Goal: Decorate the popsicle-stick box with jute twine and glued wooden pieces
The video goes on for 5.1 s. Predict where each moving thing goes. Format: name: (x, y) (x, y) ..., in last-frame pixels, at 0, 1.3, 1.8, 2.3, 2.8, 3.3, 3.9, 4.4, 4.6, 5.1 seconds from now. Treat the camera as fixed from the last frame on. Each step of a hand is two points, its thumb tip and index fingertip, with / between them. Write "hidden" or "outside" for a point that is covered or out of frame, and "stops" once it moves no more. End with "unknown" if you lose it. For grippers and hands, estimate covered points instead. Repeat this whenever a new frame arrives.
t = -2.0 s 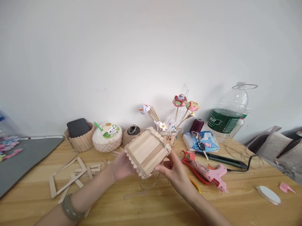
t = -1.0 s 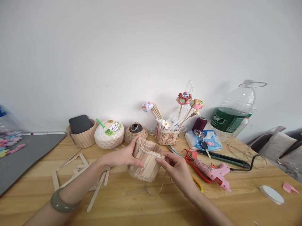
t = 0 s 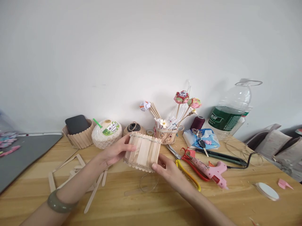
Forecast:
popsicle-stick box with twine trim: (143, 152) (155, 144) (157, 143) (155, 145) (153, 144) (155, 146) (157, 141) (153, 145) (151, 146) (151, 147)
loose piece of jute twine: (150, 186) (153, 178) (154, 180) (153, 182) (153, 181) (153, 182) (154, 177) (152, 185) stops
left hand: (137, 148)/(141, 136) (142, 138)/(136, 125) (144, 150)/(149, 152) (142, 151)/(145, 152) (120, 132)/(121, 147) (151, 155)/(153, 158) (127, 130)/(130, 135) (145, 150)/(149, 145) (139, 145)/(143, 146) (130, 143)/(127, 153)
right hand: (151, 164)/(147, 155) (165, 151)/(166, 162) (166, 149)/(167, 160) (163, 149)/(168, 162) (162, 150)/(166, 161) (160, 152)/(162, 160) (170, 145)/(166, 154) (167, 146)/(163, 158) (165, 148)/(163, 160) (165, 149)/(163, 161)

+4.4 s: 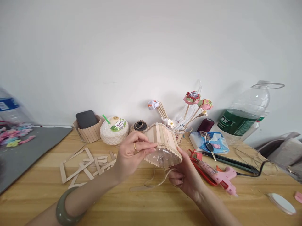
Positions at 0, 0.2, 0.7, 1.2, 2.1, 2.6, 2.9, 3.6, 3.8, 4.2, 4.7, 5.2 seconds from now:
popsicle-stick box with twine trim: (161, 144) (160, 146) (159, 147) (161, 144) (168, 141) (167, 142) (169, 142) (168, 144) (169, 143) stops
loose piece of jute twine: (159, 184) (159, 185) (159, 185) (159, 183) (162, 177) (161, 178) (162, 178) (161, 185) (162, 184) (162, 180) (163, 177) (160, 179)
left hand: (154, 148)/(160, 145) (148, 143)/(153, 145) (141, 141)/(137, 151) (148, 147)/(145, 153) (157, 154)/(148, 152) (147, 144)/(147, 152) (135, 128)/(132, 145) (154, 154)/(154, 163) (145, 144)/(142, 159) (156, 151)/(157, 148) (152, 149)/(154, 152) (147, 147)/(146, 152)
right hand: (175, 147)/(170, 158) (174, 149)/(170, 161) (173, 150)/(170, 161) (172, 149)/(174, 160) (180, 145)/(172, 152) (179, 146)/(171, 152) (180, 146)/(171, 153) (181, 147)/(166, 156) (180, 146)/(166, 154) (180, 145)/(167, 152) (183, 145)/(174, 154) (180, 148)/(174, 156)

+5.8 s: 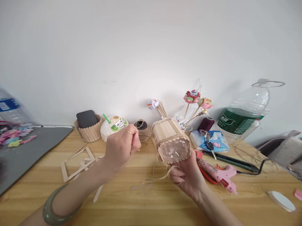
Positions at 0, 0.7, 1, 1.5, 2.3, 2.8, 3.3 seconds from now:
popsicle-stick box with twine trim: (171, 141) (172, 140) (168, 141) (168, 142) (168, 143) (171, 141) (165, 147)
loose piece of jute twine: (163, 178) (164, 177) (161, 178) (161, 180) (161, 180) (162, 178) (161, 185)
left hand: (134, 133)/(138, 140) (152, 147)/(157, 146) (147, 146)/(147, 150) (147, 146)/(145, 154) (158, 152)/(148, 153) (153, 147)/(148, 153) (137, 141)/(142, 146)
right hand: (184, 144)/(171, 153) (185, 144)/(172, 153) (181, 146)/(175, 158) (182, 146)/(175, 158) (181, 145)/(172, 157) (184, 145)/(174, 155) (174, 156)/(167, 148)

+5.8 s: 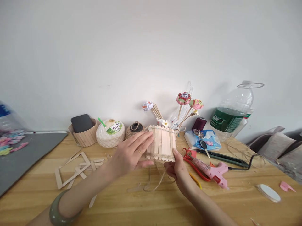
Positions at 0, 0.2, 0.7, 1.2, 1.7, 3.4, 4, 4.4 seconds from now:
popsicle-stick box with twine trim: (160, 144) (160, 143) (155, 149) (155, 148) (155, 148) stops
loose piece of jute twine: hidden (157, 185) (155, 190) (155, 190) (154, 190) (156, 188) (157, 191) (156, 191)
left hand: (153, 161)/(154, 139) (152, 156)/(158, 143) (150, 155)/(157, 142) (151, 156)/(158, 148) (151, 156)/(156, 139) (144, 144)/(149, 144) (142, 146)/(145, 147) (141, 145)/(144, 148)

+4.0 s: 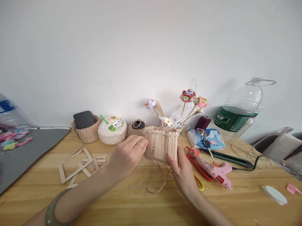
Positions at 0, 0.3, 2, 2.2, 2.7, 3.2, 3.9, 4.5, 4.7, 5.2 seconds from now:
popsicle-stick box with twine trim: (161, 145) (160, 146) hidden (164, 139) (165, 140) (153, 148) (153, 153) stops
loose piece of jute twine: (159, 190) (159, 190) hidden (159, 183) (155, 187) (160, 186) (158, 193) (157, 195) stops
left hand: (145, 144)/(148, 145) (144, 143)/(146, 146) (141, 139)/(145, 141) (144, 147)/(150, 128) (157, 163)/(147, 124) (145, 160)/(158, 132) (153, 168)/(157, 137) (147, 155)/(153, 138) (147, 154)/(152, 137) (146, 157)/(153, 138)

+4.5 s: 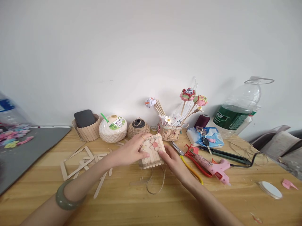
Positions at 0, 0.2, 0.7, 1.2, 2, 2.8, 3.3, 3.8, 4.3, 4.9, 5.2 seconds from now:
popsicle-stick box with twine trim: (152, 151) (152, 151) (152, 151) (152, 151) (151, 151) (151, 151) (151, 151) (149, 152) (145, 147) (142, 146) (142, 147)
left hand: (148, 153)/(153, 135) (148, 152)/(153, 135) (147, 154)/(153, 136) (149, 158)/(153, 137) (152, 162)/(153, 139) (150, 150)/(153, 136) (150, 149)/(153, 136) (149, 148)/(153, 137) (146, 145)/(150, 138) (141, 136)/(146, 132) (142, 138)/(145, 134)
right hand: (159, 150)/(156, 144) (159, 150)/(156, 145) (159, 150)/(156, 146) (159, 150)/(156, 146) (158, 150)/(156, 146) (158, 151)/(156, 147) (158, 151)/(156, 146) (157, 154)/(155, 146) (158, 153)/(157, 148) (158, 154)/(157, 150) (157, 155)/(155, 152)

